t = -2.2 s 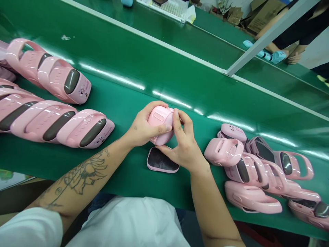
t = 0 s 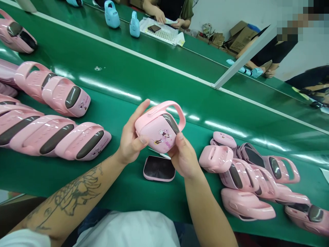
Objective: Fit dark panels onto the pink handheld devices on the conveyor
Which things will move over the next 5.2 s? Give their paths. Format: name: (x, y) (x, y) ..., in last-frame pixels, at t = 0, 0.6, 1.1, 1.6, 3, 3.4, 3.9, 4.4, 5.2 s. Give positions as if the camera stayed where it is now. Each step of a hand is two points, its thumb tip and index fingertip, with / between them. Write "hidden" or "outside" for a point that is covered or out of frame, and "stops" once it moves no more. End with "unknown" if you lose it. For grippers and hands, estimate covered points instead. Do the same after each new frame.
pink handheld device with handle: (159, 128) (169, 129) (172, 131) (173, 129) (172, 132) (171, 132) (162, 131) (173, 128) (180, 126)
left hand: (151, 138)/(151, 103) (166, 141)/(168, 120) (166, 142)/(165, 114) (164, 141)/(165, 115) (159, 124)/(164, 126) (157, 125)/(161, 127) (135, 105)/(158, 122) unknown
right hand: (179, 132)/(164, 123) (174, 140)/(173, 125) (181, 137)/(182, 122) (174, 147)/(183, 120) (182, 141)/(176, 123) (181, 142)/(176, 125) (175, 139)/(172, 122) (204, 132)/(181, 119) (194, 118)/(178, 116)

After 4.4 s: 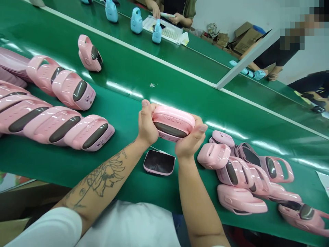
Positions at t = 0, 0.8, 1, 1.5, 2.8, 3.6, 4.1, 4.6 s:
pink handheld device with handle: (173, 123) (180, 122) (172, 125) (163, 134) (159, 132) (160, 126) (157, 138) (161, 140)
right hand: (202, 126)/(181, 115) (193, 116)/(179, 113) (198, 123)/(186, 117) (161, 143)/(163, 120) (155, 140)/(156, 123) (160, 117)/(157, 119) (155, 128)/(157, 134) (166, 130)/(161, 132)

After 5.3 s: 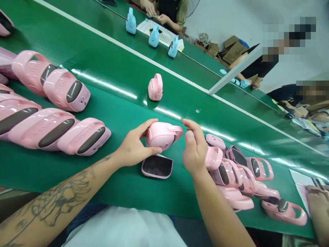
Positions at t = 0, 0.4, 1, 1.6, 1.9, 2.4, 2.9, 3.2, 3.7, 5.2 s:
pink handheld device with handle: (162, 136) (172, 160) (176, 172) (172, 169) (173, 155) (171, 160) (191, 150) (196, 142) (220, 109) (259, 119)
left hand: (163, 150)/(157, 120) (167, 190)/(166, 138) (164, 168)/(172, 146) (161, 152)/(175, 153) (159, 148)/(170, 141) (145, 135)/(163, 138) (165, 119)/(186, 130) (172, 111)/(188, 125) (155, 116)/(153, 119) unknown
right hand: (188, 132)/(181, 120) (188, 175)/(198, 149) (186, 181)/(201, 151) (182, 200)/(196, 148) (164, 183)/(181, 145) (176, 171)/(182, 142) (243, 171)/(202, 137) (199, 157)/(203, 147) (219, 107)/(221, 108) unknown

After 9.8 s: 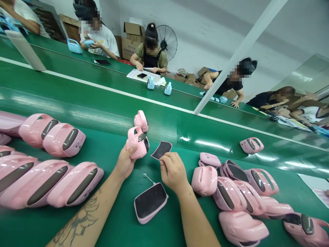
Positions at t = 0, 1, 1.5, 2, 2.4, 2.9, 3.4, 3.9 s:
pink handheld device with handle: (138, 143) (144, 146) (151, 148) (150, 151) (150, 156) (151, 159) stops
pink panel with dark backing: (161, 150) (163, 153) (158, 151) (151, 150) (156, 156) (157, 159) stops
left hand: (137, 143)/(138, 134) (136, 145)/(144, 142) (151, 154)/(153, 142) (146, 148)/(153, 147) (153, 155)/(152, 145) (155, 161)/(155, 146) stops
right hand: (162, 161)/(159, 161) (176, 150)/(171, 155) (167, 148)/(165, 154) (159, 168)/(153, 150) (152, 176)/(158, 146) (149, 179)/(160, 146) (151, 176)/(159, 147) (148, 179)/(158, 147)

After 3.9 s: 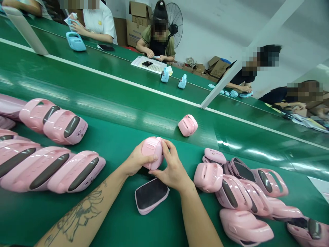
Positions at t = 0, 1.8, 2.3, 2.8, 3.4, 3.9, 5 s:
pink handheld device with handle: (152, 153) hidden hidden (144, 143) (143, 145) (144, 146) (147, 145)
pink panel with dark backing: (158, 154) hidden hidden (149, 145) (148, 147) (149, 148) (152, 146)

